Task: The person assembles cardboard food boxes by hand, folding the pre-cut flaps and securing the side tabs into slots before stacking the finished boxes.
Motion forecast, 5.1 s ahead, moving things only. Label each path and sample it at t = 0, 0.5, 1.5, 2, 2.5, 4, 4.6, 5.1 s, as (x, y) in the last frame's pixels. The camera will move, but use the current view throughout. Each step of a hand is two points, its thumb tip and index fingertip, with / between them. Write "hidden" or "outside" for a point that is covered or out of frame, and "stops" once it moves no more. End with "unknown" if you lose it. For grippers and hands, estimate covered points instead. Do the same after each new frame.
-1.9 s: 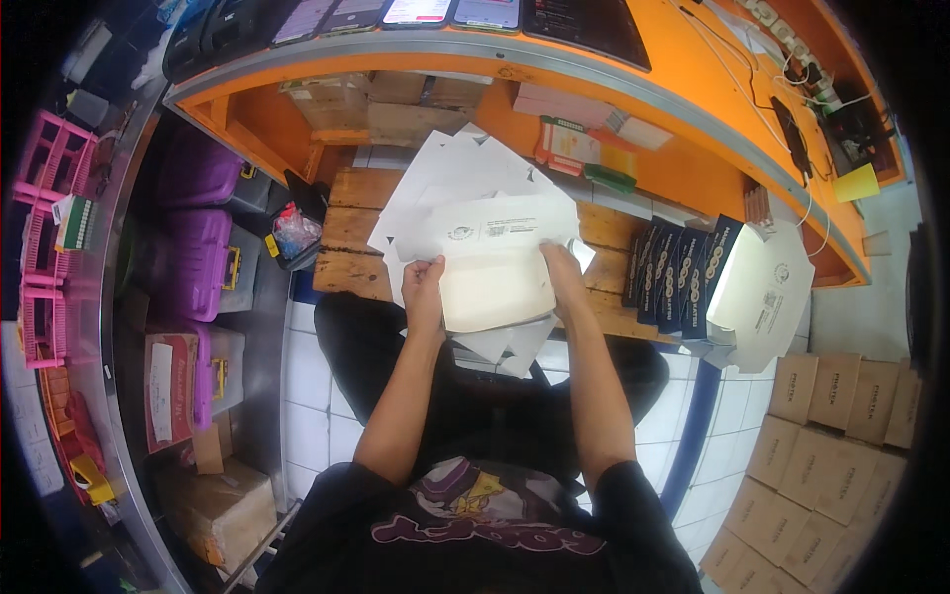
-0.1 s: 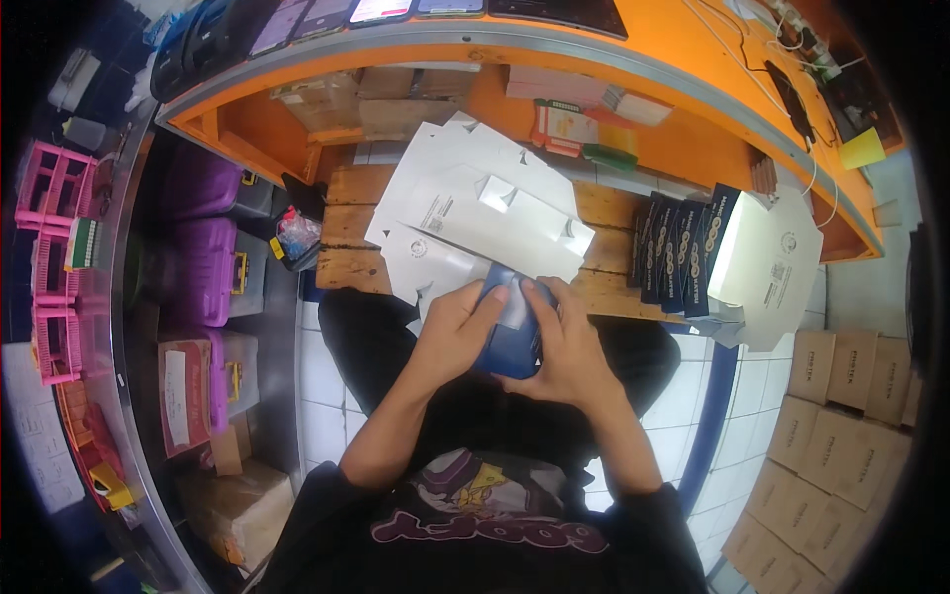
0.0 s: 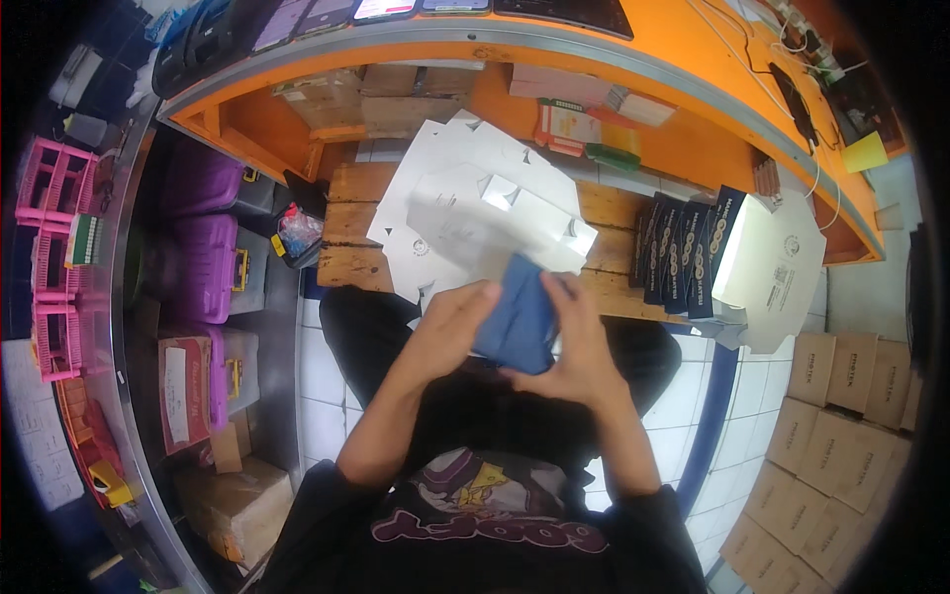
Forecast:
nested navy cardboard food boxes: (515, 312) (509, 299) (499, 261) (498, 286) (486, 243) hidden hidden hidden
navy and orange food box: (754, 255) (754, 255) (754, 255) (760, 251) (494, 311) (485, 286) (492, 292) (503, 268)
left hand: (490, 290)/(504, 300) (430, 282)/(456, 295) (435, 273)/(441, 254) (444, 280)/(425, 269) (449, 304)/(445, 286) (417, 280)/(433, 263) (426, 273)/(433, 274) (435, 249)/(445, 249)
right hand: (520, 365)/(557, 269) (588, 310)/(565, 290) (541, 313)/(551, 274) (717, 253)/(725, 251) (554, 359)/(550, 343) (554, 277)/(549, 265) (547, 258)/(549, 263) (561, 242)/(552, 246)

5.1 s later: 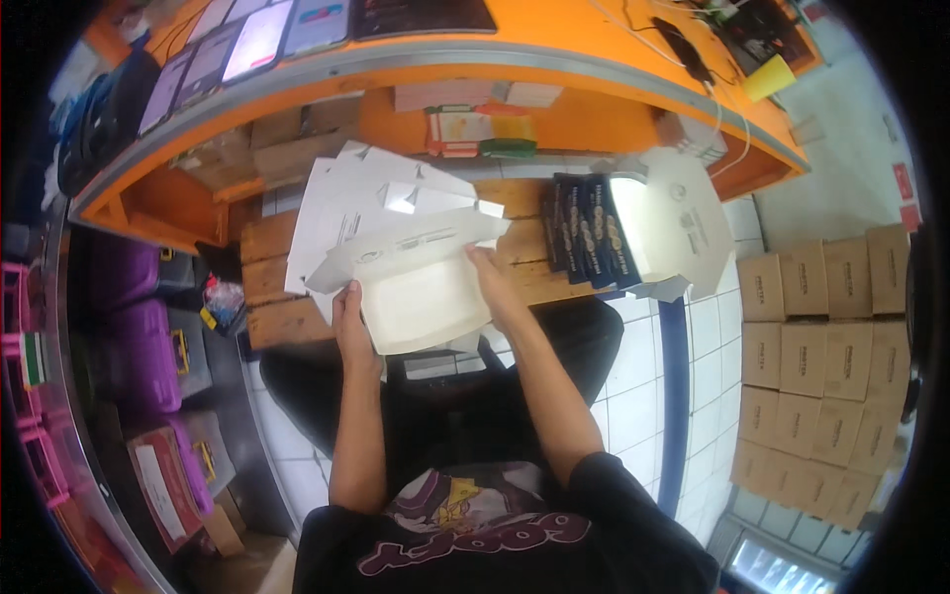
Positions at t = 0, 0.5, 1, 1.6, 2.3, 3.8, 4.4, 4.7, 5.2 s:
navy and orange food box: (422, 290) (429, 287) (355, 279) hidden hidden hidden hidden hidden hidden
navy and orange food box: (653, 226) (654, 231) (488, 241) (405, 278) (421, 292) hidden hidden hidden hidden
navy and orange food box: hidden hidden (628, 239) (628, 239) (628, 239) (405, 292) (403, 291) (399, 294) (413, 289)
left hand: (352, 288)/(362, 284) (345, 287)/(359, 289) (371, 298)/(363, 275) (355, 300)/(348, 283) (346, 288)/(351, 281) (350, 312)/(336, 289) (335, 314)/(349, 289) (332, 312)/(345, 286) (343, 295)/(346, 290)
right hand: (471, 250)/(465, 254) (618, 258)/(648, 243) (539, 318)/(531, 315) (477, 256)/(460, 248) (468, 245)/(462, 247) (492, 276)/(493, 236) (468, 250)/(461, 241) (468, 259)/(460, 244) (466, 235)/(477, 239)

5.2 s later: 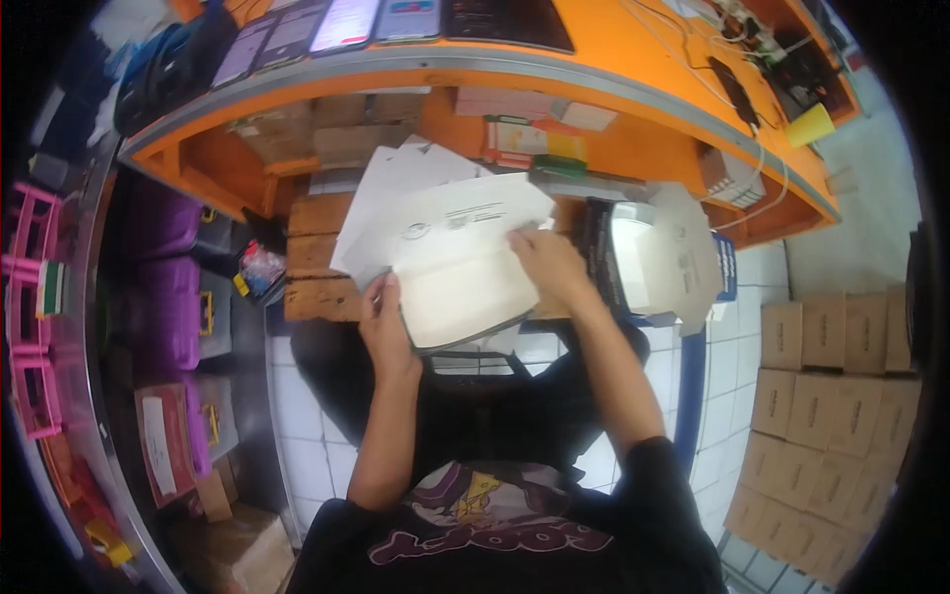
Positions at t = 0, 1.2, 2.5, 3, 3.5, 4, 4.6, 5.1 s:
navy and orange food box: (650, 258) (443, 264) (467, 279) (465, 269) (474, 241) (486, 210) (473, 219) hidden
navy and orange food box: hidden (632, 253) (632, 253) (632, 253) (632, 253) (633, 246) (598, 199) (489, 207)
left hand: (389, 278)/(391, 275) (384, 278)/(370, 285) (389, 287)/(390, 281) (379, 277)/(381, 281) (421, 247)/(418, 230) (413, 218)/(419, 225) (449, 213)/(433, 194) (400, 216)/(399, 201)
right hand: (513, 237)/(522, 244) (531, 234)/(511, 223) (513, 233)/(506, 245) (519, 226)/(513, 240) (546, 249)/(528, 241) (600, 267)/(609, 264) (598, 284)/(592, 262) (575, 205)/(558, 191)

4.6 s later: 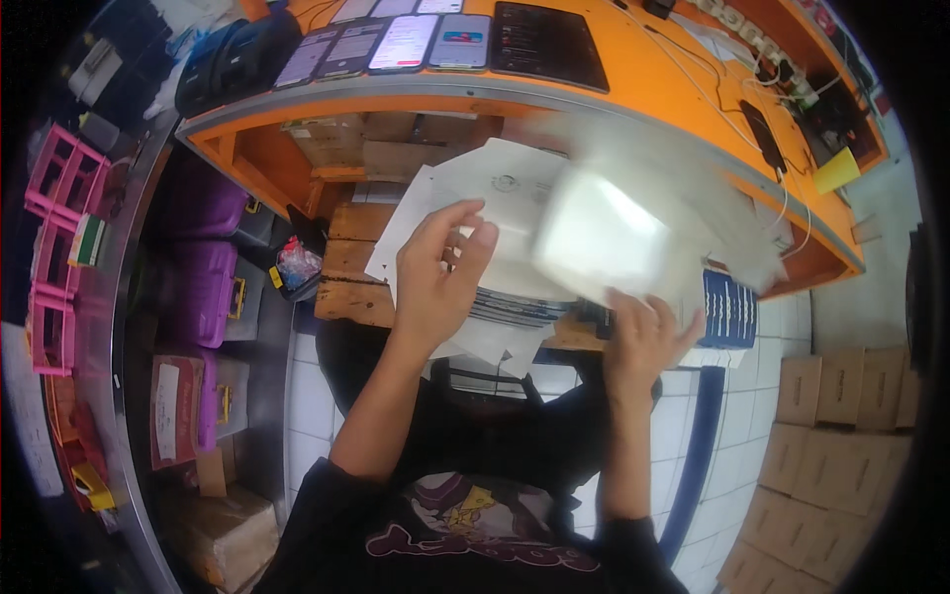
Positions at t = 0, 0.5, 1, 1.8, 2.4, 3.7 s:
nested navy cardboard food boxes: (512, 315) (512, 315) (496, 319) (489, 324) (494, 323) (491, 333)
navy and orange food box: (623, 230) (522, 226) (506, 235) (491, 235) (497, 242) hidden
navy and orange food box: hidden (662, 294) (662, 294) (662, 294) (667, 290) (496, 232)
left hand: (486, 228)/(474, 210) (442, 229)/(443, 215) (426, 228)/(444, 217) (432, 218)/(433, 228) (408, 227)/(418, 241) (418, 232)/(428, 226)
right hand: (619, 315)/(615, 293) (604, 236)/(591, 224) (572, 228)/(559, 229) (555, 212)/(553, 224) (645, 305)/(658, 310) (570, 221)/(552, 227)

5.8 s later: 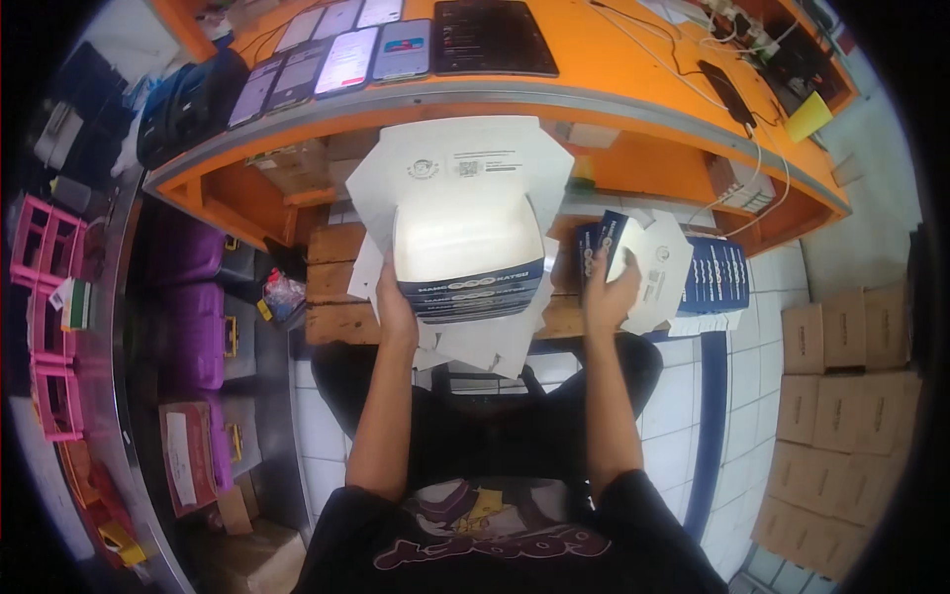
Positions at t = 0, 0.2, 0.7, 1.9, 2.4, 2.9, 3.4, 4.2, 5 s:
nested navy cardboard food boxes: (472, 312) (478, 307) (464, 323) (464, 323) (464, 323) (464, 323) (469, 338) (481, 334) (464, 342)
navy and orange food box: (466, 230) (475, 224) (437, 240) hidden hidden hidden hidden hidden hidden
navy and orange food box: (635, 260) (642, 258) (513, 171) (455, 213) (450, 230) (463, 239) (465, 238) (474, 244) (448, 248)
navy and orange food box: (586, 255) (586, 255) (586, 255) (586, 255) (586, 255) (586, 255) (586, 255) (622, 255) (665, 267)
left hand: (389, 253)/(408, 239) (395, 250)/(414, 238) (370, 219)/(386, 213) (382, 238)/(392, 227) (360, 244)/(389, 221) (387, 233)/(398, 228) (387, 218)/(404, 226) (391, 250)/(391, 236) (368, 226)/(397, 257)
right hand: (593, 254)/(607, 244) (616, 257)/(622, 252) (566, 247)/(530, 228) (545, 165)/(522, 176) (527, 190)/(513, 196) (523, 189)/(521, 203) (524, 190)/(517, 199) (611, 262)/(629, 258) (645, 364)/(639, 347)

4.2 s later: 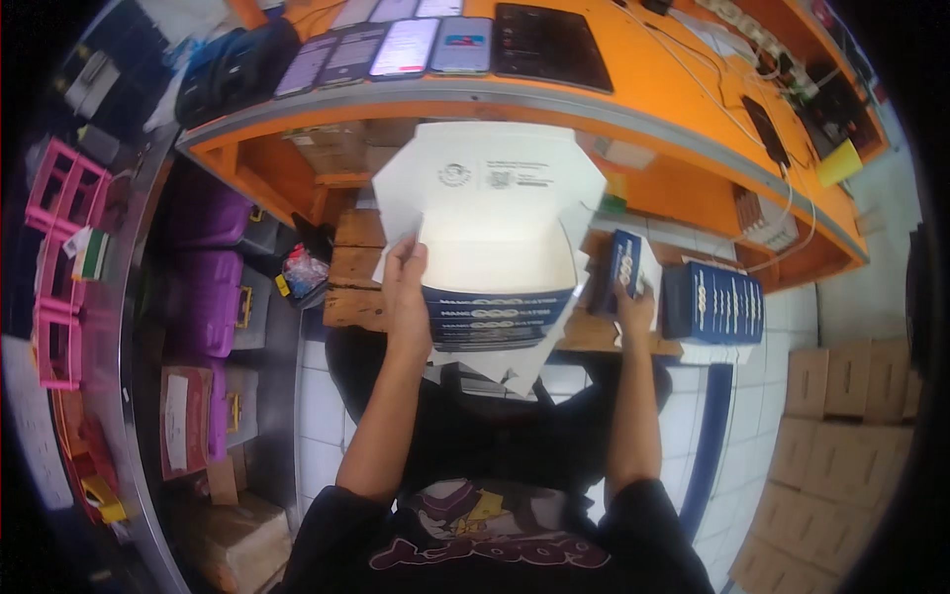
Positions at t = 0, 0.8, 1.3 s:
navy and orange food box: (494, 249) (470, 252) (468, 310)
navy and orange food box: (631, 270) (672, 293) (442, 246)
left hand: (409, 249)/(409, 235) (390, 223)/(414, 256) (404, 237)/(403, 229)
right hand: (620, 277)/(637, 274) (655, 378)/(651, 362) (541, 279)/(553, 243)

